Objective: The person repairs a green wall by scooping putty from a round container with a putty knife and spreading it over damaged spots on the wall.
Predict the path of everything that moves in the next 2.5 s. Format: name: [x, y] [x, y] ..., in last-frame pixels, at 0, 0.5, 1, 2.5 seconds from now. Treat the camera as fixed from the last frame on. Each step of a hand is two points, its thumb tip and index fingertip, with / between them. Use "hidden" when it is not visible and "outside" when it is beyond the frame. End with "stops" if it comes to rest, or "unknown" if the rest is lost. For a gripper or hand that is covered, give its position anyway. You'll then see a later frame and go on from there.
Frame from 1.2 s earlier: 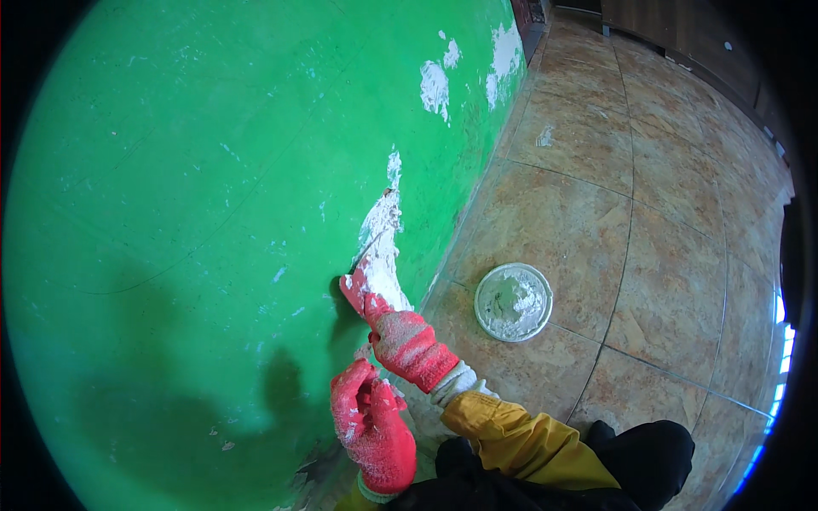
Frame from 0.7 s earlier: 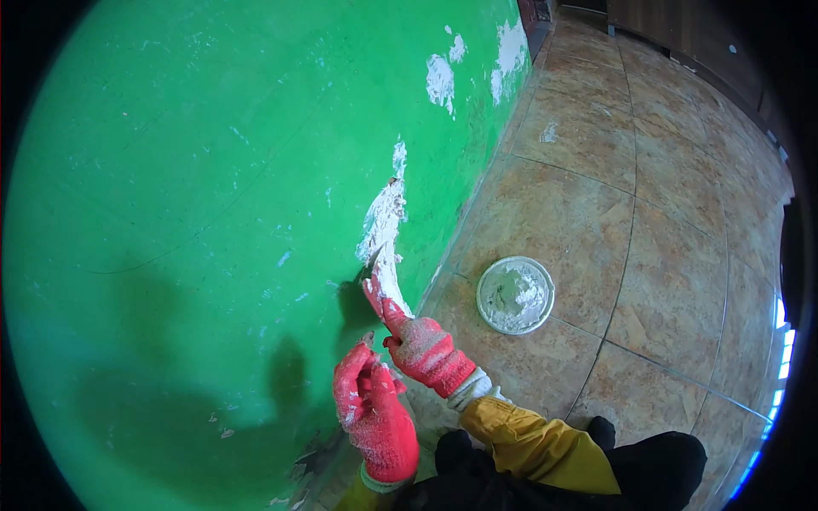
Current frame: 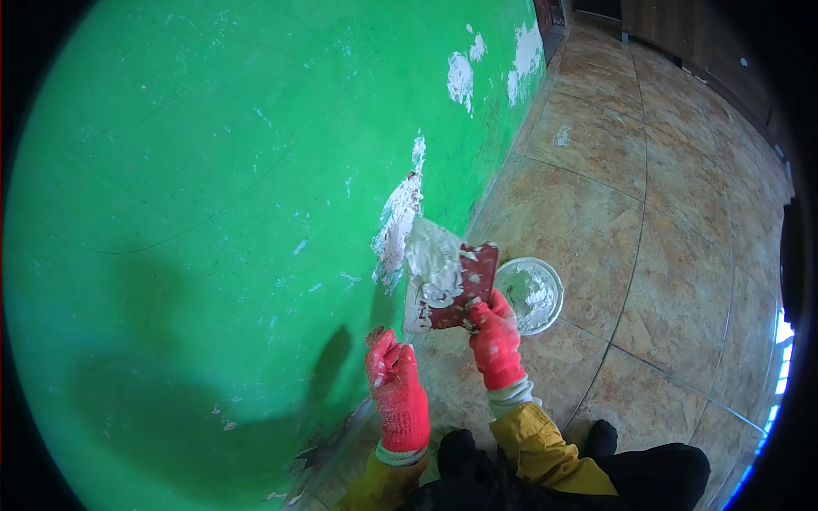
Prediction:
wide red putty knife: [447, 278] [423, 245] [418, 241] [440, 207]
left hand: [411, 353]/[391, 335] [437, 303]/[407, 293] [430, 288]/[409, 282] [439, 318]/[422, 300]
right hand: [471, 303]/[467, 284] [438, 267]/[430, 255] [435, 257]/[428, 253] [457, 211]/[452, 205]

